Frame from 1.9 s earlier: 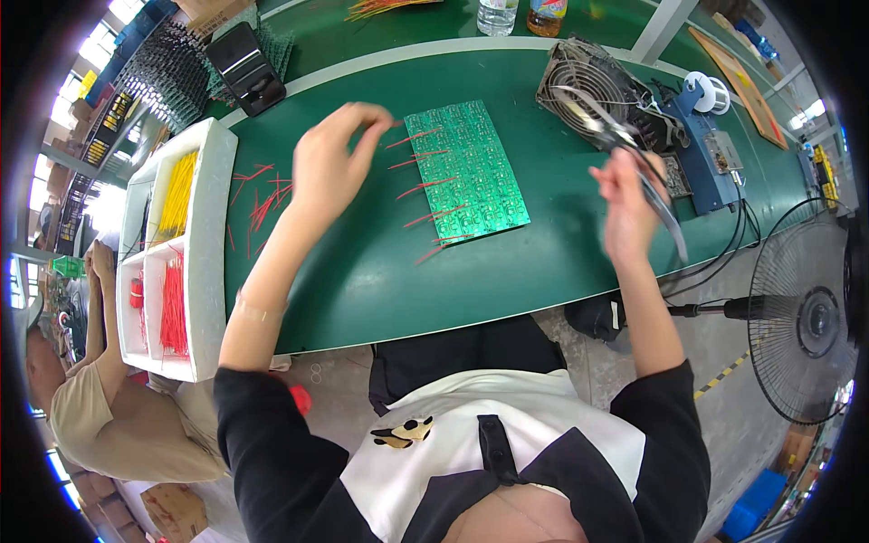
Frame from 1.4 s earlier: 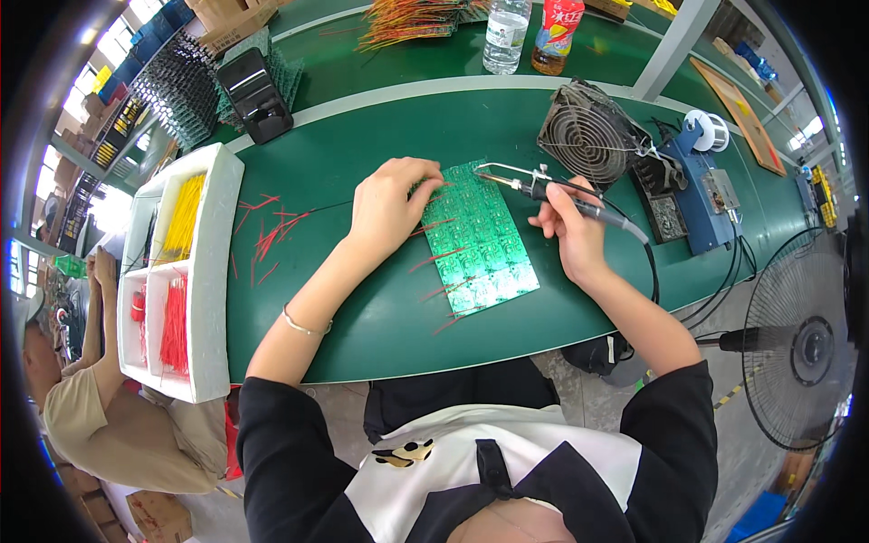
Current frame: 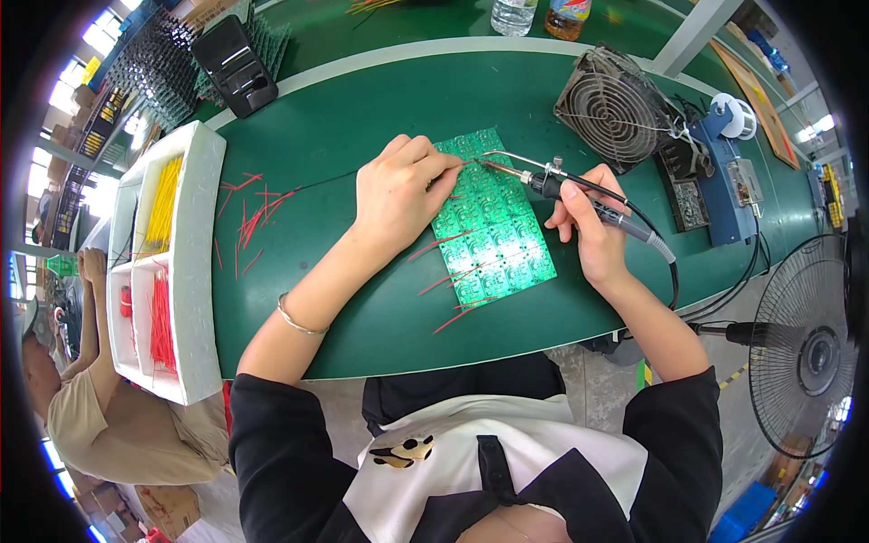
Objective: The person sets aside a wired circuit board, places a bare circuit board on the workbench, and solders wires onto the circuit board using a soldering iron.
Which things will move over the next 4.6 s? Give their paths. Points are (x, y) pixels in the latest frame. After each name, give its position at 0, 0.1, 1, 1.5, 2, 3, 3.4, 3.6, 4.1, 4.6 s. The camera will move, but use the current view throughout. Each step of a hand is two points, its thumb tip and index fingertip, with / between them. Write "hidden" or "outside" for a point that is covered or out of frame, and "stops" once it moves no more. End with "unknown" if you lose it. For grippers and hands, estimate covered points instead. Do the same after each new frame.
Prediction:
soldering iron: (568, 194) (567, 194) (570, 193) (596, 184) (581, 213) (578, 229) (577, 229) (576, 228) (573, 231) (594, 230)
left hand: (452, 169)/(455, 164) (451, 170)/(454, 164) (450, 169)/(455, 165) (442, 171)/(450, 162) (467, 197)/(471, 188) (462, 199)/(467, 193) stops
right hand: (566, 183)/(575, 196) (566, 184)/(576, 197) (570, 183)/(578, 196) (595, 175)/(598, 186) (583, 206)/(588, 217) (581, 219)/(587, 234) (580, 220)/(585, 233) (577, 221)/(584, 233) (571, 228)/(578, 236) (593, 225)/(596, 229)

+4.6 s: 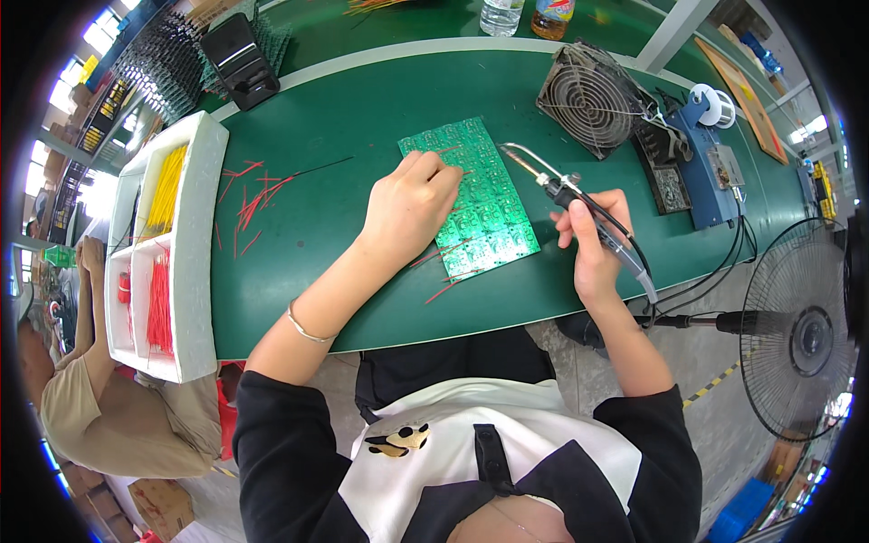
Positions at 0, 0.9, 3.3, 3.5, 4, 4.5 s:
soldering iron: (576, 208) (586, 224) (591, 224) (588, 225) (576, 234) (560, 243)
short red wire: hidden hidden (277, 195) (357, 176) (467, 198) (468, 197)
left hand: (453, 183)/(456, 178) (450, 185)/(456, 167) (268, 216)/(266, 205) (344, 195)/(344, 182) (449, 204)/(458, 198) (445, 209)/(456, 198)
right hand: (575, 202)/(579, 208) (595, 223)/(592, 232) (596, 223)/(596, 229) (591, 225)/(593, 229) (578, 231)/(581, 239) (560, 241)/(569, 247)

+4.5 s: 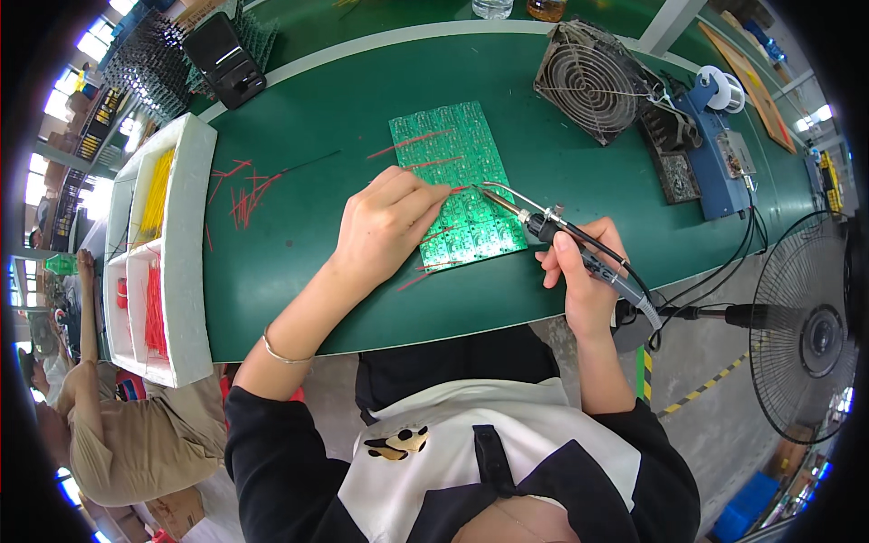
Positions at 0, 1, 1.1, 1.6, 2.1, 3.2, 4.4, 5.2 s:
soldering iron: (558, 238) (551, 258) (551, 259) (578, 236) (572, 276) (555, 290) stops
right hand: (558, 235)/(568, 241) (541, 259)/(555, 259) (543, 260)/(556, 257) (586, 239)/(591, 241) (580, 281)/(586, 279) (560, 293)/(572, 295) (558, 295)/(572, 298) (547, 305)/(564, 294)

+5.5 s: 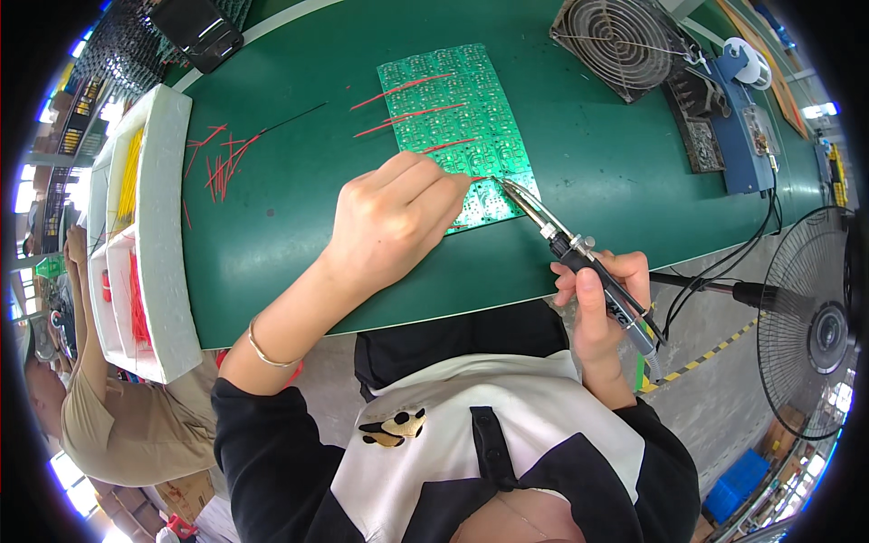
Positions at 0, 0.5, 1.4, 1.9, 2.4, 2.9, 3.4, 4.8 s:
soldering iron: (577, 261) (573, 261) (576, 259) (571, 260) (580, 261) (599, 253) (578, 255) (574, 255)
right hand: (575, 275)/(591, 264) (574, 276)/(591, 265) (575, 274)/(591, 263) (572, 276)/(589, 264) (584, 273)/(596, 263) (609, 265)/(614, 256) (580, 263)/(589, 256) (578, 266)/(587, 257)

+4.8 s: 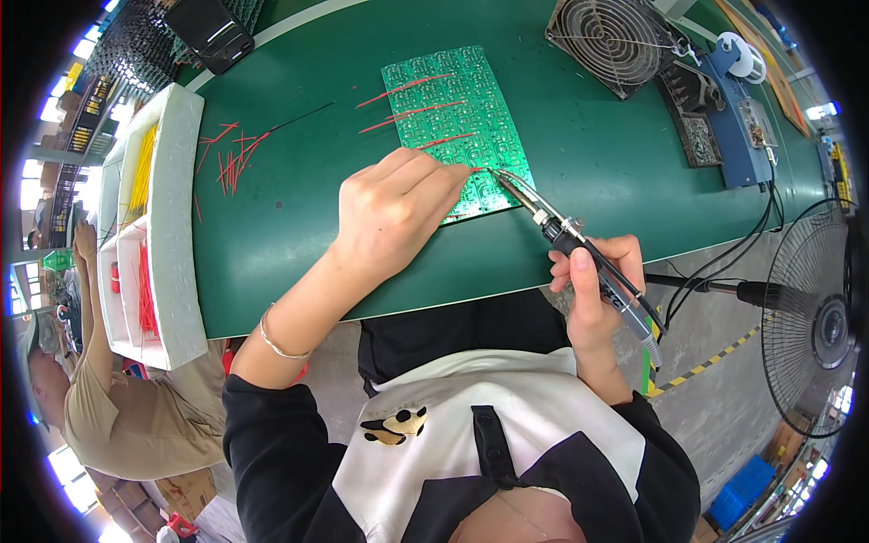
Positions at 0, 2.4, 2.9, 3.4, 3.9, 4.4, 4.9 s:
soldering iron: (572, 244) (574, 247) (580, 245) (594, 247) (593, 271) (586, 277) (586, 279)
short red wire: (475, 170) (476, 170) (475, 170) (455, 173) stops
left hand: (451, 180)/(456, 174) (451, 180)/(456, 174) (451, 181)/(458, 174) (427, 181)/(437, 169) (462, 223)/(471, 213) stops
right hand: (575, 254)/(584, 247) (580, 254)/(589, 250) (588, 255)/(594, 249) (601, 257)/(608, 249) (605, 275)/(610, 277) (594, 281)/(605, 279) (593, 283)/(607, 281)

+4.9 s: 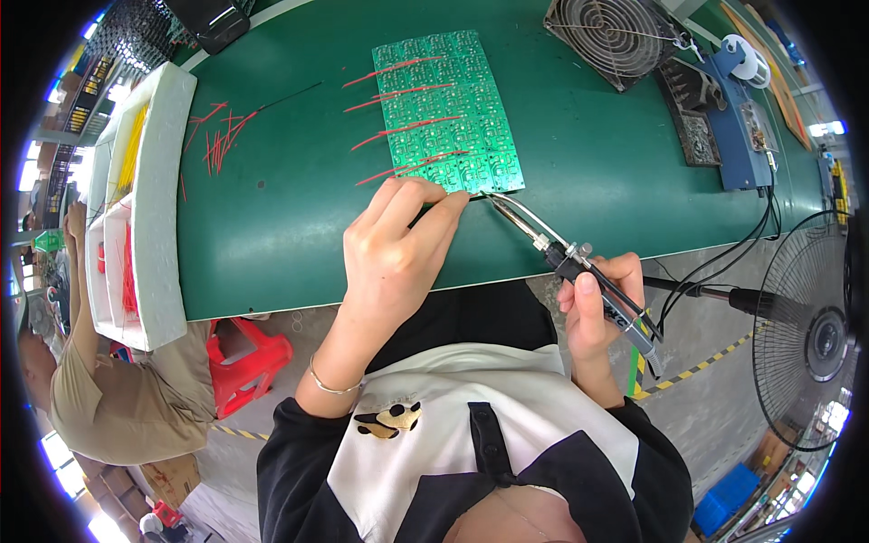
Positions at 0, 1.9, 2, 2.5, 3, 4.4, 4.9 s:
soldering iron: (574, 271) (581, 266) (592, 267) (604, 221) (594, 251) (579, 267) (630, 188)
right hand: (581, 276)/(596, 276) (603, 272)/(605, 278) (617, 269)/(610, 274) (620, 221)/(618, 222) (594, 255)/(610, 252) (584, 270)/(594, 270) (642, 190)/(642, 196)

